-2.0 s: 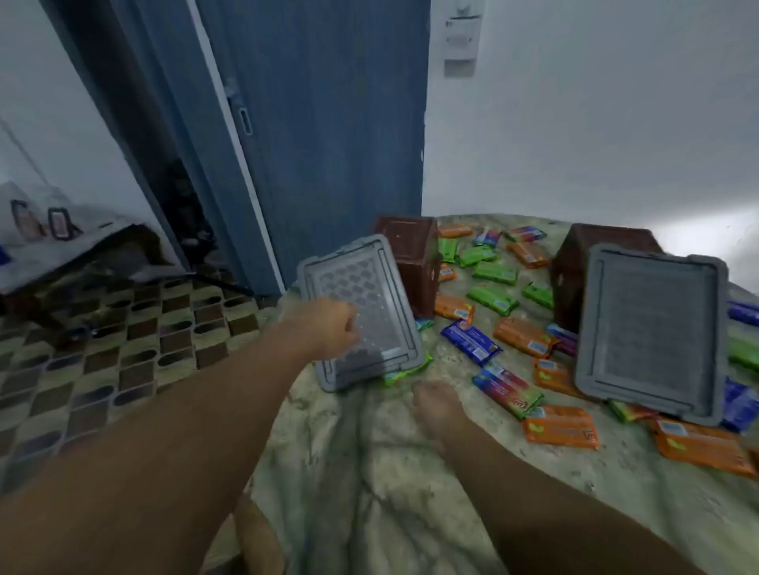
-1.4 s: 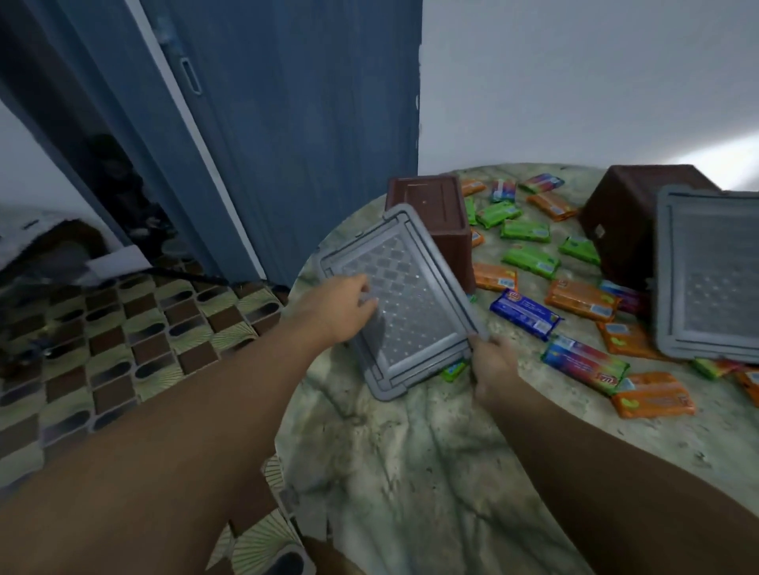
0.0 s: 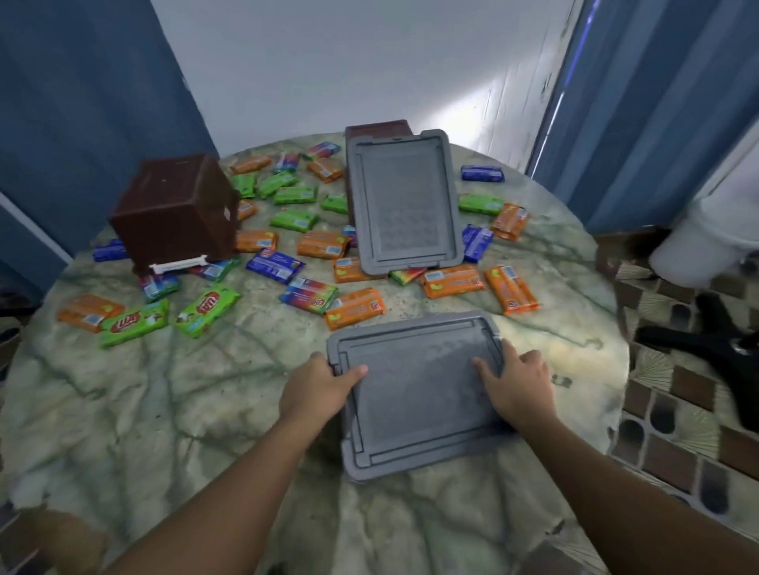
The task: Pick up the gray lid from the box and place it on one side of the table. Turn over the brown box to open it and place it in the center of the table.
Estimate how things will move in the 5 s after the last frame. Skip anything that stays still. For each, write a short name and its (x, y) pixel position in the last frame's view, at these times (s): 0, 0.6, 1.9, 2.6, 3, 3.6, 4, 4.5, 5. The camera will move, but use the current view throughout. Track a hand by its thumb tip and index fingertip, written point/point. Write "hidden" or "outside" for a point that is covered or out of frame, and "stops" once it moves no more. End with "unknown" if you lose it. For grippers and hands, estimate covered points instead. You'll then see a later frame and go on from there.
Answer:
gray plastic lid: (421, 394) (481, 391) (503, 377) stops
brown plastic box: (177, 216) (177, 216) (156, 209) (183, 213) (148, 187) (132, 245) (139, 322) (154, 363) (152, 391)
left hand: (365, 363)/(335, 376) (319, 371)/(304, 389) (81, 195)/(75, 209) (155, 165)/(163, 166) (93, 108)/(106, 138) (13, 193)/(14, 205) (29, 279)/(25, 281) (48, 335)/(46, 316) (90, 329)/(81, 293)
right hand: (477, 357)/(506, 341) (436, 361)/(445, 340) (177, 245)/(184, 244) (172, 218)/(183, 211) (183, 208)/(159, 202) (256, 238)/(235, 248) (227, 287)/(227, 296) (255, 324)/(237, 341) (215, 321)/(232, 290)

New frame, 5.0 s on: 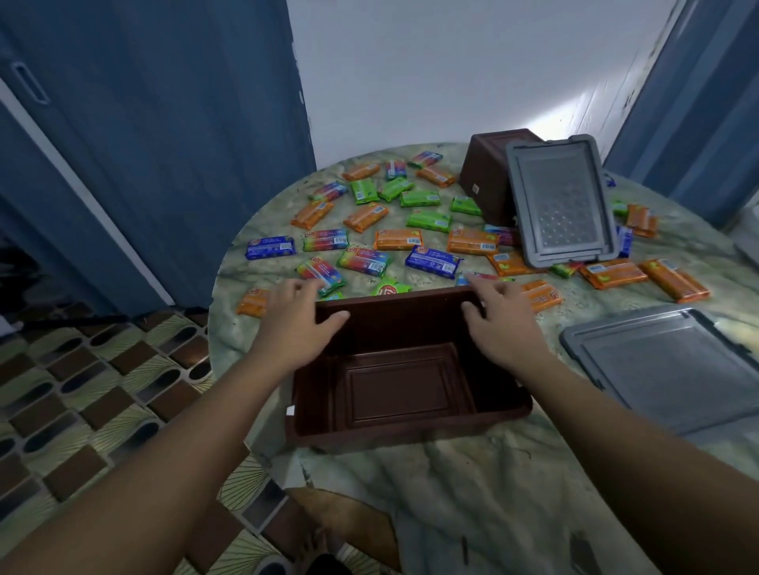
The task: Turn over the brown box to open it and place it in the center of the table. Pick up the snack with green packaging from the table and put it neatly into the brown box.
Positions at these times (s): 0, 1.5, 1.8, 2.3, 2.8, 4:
brown plastic box: (406, 370) (387, 387) stops
green snack packet: (389, 288) (339, 309) (341, 271) (350, 306) (372, 380) (370, 378)
green snack packet: hidden (378, 311) (372, 268) (391, 316) (398, 378) (404, 406)
left hand: (345, 310)/(320, 279) (327, 322)/(325, 297) (348, 293)/(328, 262) (355, 333)/(341, 290) (365, 398)/(367, 355) (355, 384)/(361, 357)
right hand: (465, 302)/(467, 275) (391, 309)/(369, 294) (363, 292)/(380, 258) (375, 340)/(394, 296) (404, 389)/(394, 351) (414, 390)/(387, 364)

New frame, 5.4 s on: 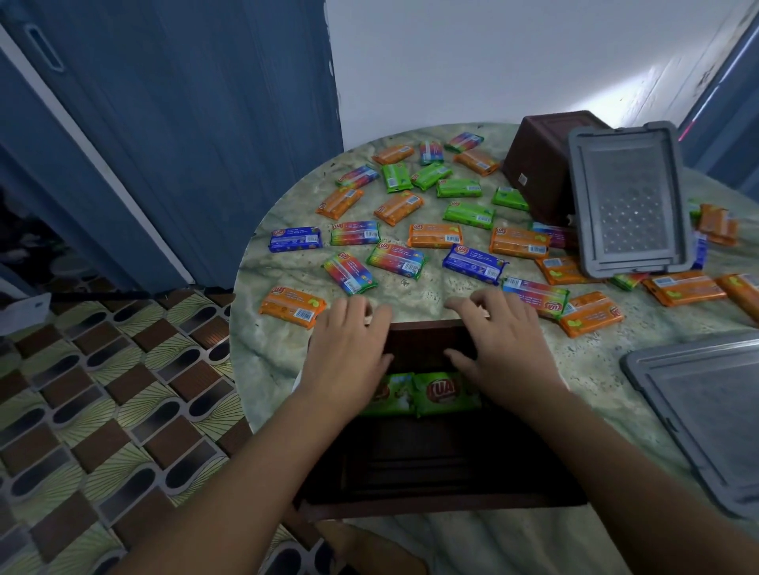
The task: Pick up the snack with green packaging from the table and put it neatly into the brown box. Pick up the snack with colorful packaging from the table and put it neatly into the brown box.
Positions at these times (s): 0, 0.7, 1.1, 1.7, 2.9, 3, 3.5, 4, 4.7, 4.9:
brown plastic box: (429, 421) (375, 377) (368, 370) (359, 369) stops
orange snack packet: (293, 306) (293, 306) (303, 307) (317, 309) (340, 294) (349, 323) (355, 399) (355, 392) (356, 383) (358, 395)
rainbow snack packet: (350, 273) (350, 273) (350, 273) (342, 270) (389, 290) (392, 321) (392, 389) stops
left hand: (390, 354)/(382, 320) (330, 319)/(316, 304) (338, 290)/(316, 281) (286, 303)/(308, 290) (337, 313)/(317, 274) (346, 347)/(329, 301) (342, 419)/(341, 364) (351, 416)/(349, 372) (341, 410)/(346, 354) (341, 414)/(350, 361)
right hand: (447, 353)/(452, 309) (385, 307)/(385, 288) (365, 276)/(382, 293) (336, 286)/(350, 266) (363, 308)/(389, 268) (369, 345)/(386, 295) (397, 401)/(384, 347) (397, 397)/(388, 345) (400, 406)/(387, 347) (400, 409)/(386, 347)

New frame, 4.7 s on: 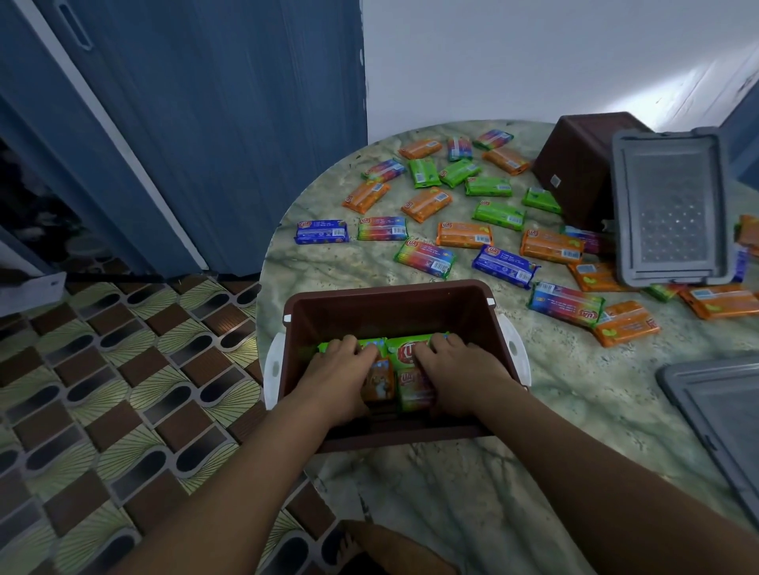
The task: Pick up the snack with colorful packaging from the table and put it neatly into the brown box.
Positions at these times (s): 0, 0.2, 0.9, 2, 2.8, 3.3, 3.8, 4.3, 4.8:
brown plastic box: (394, 368) (394, 368) (394, 368) (394, 368) (394, 368) (394, 368) (364, 309) (364, 302) (360, 300)
orange snack packet: (378, 381) (379, 392) (380, 398) (382, 395) (373, 395) (333, 320) stops
rainbow snack packet: (414, 387) (415, 388) (408, 377) (413, 380) (408, 390) (408, 366) stops
left hand: (370, 408)/(376, 352) (370, 412)/(379, 359) (377, 412)/(379, 364) (378, 415)/(381, 365) (377, 393)/(381, 346) (356, 304)/(346, 289) (354, 253)/(351, 238) (355, 251)/(357, 230) (379, 201)/(366, 217)
right hand: (429, 408)/(417, 347) (429, 410)/(417, 347) (411, 394)/(408, 351) (439, 401)/(418, 345) (410, 393)/(402, 347) (428, 305)/(429, 278) (417, 270)/(427, 250) (416, 268)/(429, 249) (409, 207)/(421, 239)

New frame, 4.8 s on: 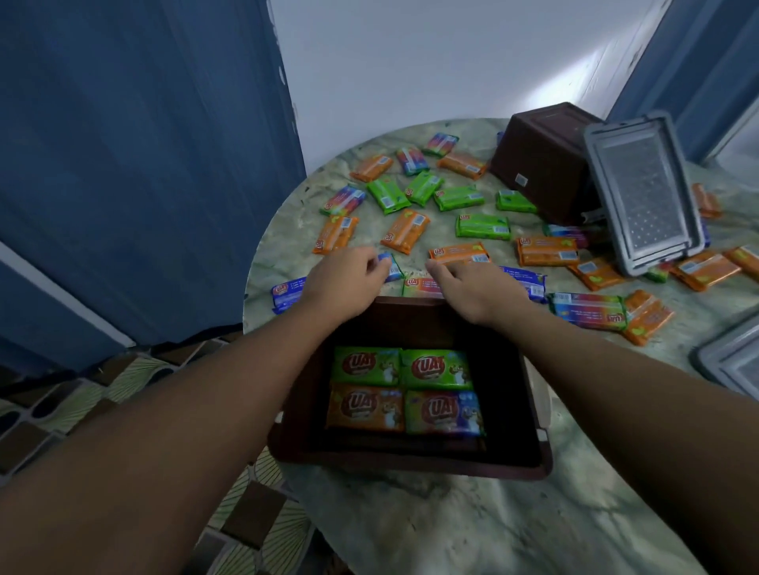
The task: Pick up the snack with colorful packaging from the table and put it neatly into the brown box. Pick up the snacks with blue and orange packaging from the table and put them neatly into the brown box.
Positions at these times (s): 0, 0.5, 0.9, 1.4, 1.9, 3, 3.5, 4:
rainbow snack packet: (389, 266) (387, 266) (390, 274) (385, 230) (376, 334) (380, 362) stops
rainbow snack packet: (421, 285) (419, 294) (419, 301) (425, 243) (427, 349) (426, 364) stops
left hand: (388, 257)/(374, 277) (380, 291)/(374, 255) (384, 294)/(372, 262) (395, 253)/(369, 217) (380, 360)/(377, 301) (371, 374)/(388, 331) (367, 372)/(391, 341) (373, 369)/(385, 352)
right hand: (429, 259)/(440, 285) (420, 304)/(421, 272) (428, 310)/(431, 284) (410, 264)/(438, 234) (424, 381)/(423, 322) (433, 388)/(424, 340) (431, 390)/(429, 347) (426, 345)/(423, 341)

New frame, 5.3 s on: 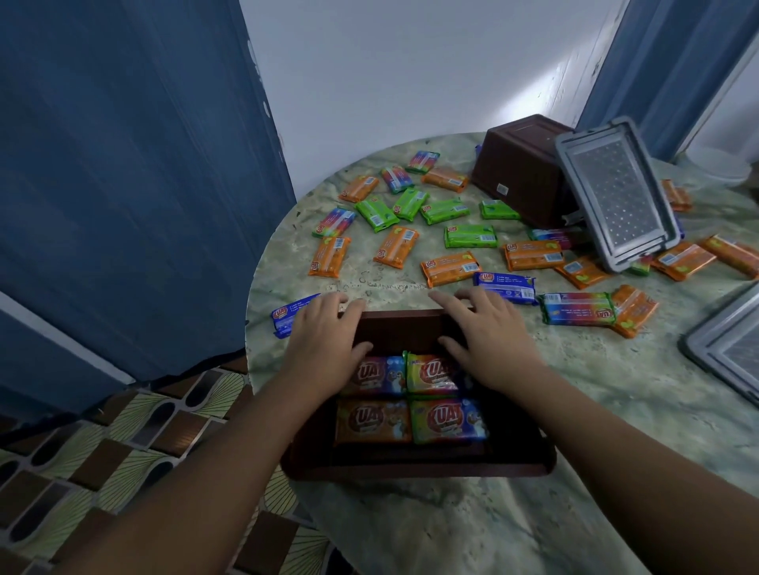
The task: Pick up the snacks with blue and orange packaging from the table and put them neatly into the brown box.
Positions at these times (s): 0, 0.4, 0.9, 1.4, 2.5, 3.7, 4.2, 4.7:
brown plastic box: (417, 397) (404, 391) (366, 375) (366, 377) stops
blue snack packet: (293, 314) (293, 314) (293, 314) (293, 314) (302, 270) (334, 301) (339, 380) (342, 389)
orange snack packet: (330, 255) (330, 255) (330, 255) (330, 255) (329, 245) (375, 300) (385, 385) (388, 388)
left hand: (372, 340)/(361, 302) (355, 329)/(341, 313) (319, 319)/(308, 303) (307, 279)/(302, 316) (318, 301)/(302, 268) (348, 332)/(331, 283) (342, 404)/(349, 354) (347, 374)/(358, 348)
right hand: (439, 336)/(434, 291) (423, 318)/(417, 301) (385, 305)/(379, 288) (368, 289)/(384, 297) (347, 286)/(314, 253) (368, 325)/(378, 272) (395, 409)/(378, 351) (395, 404)/(375, 349)

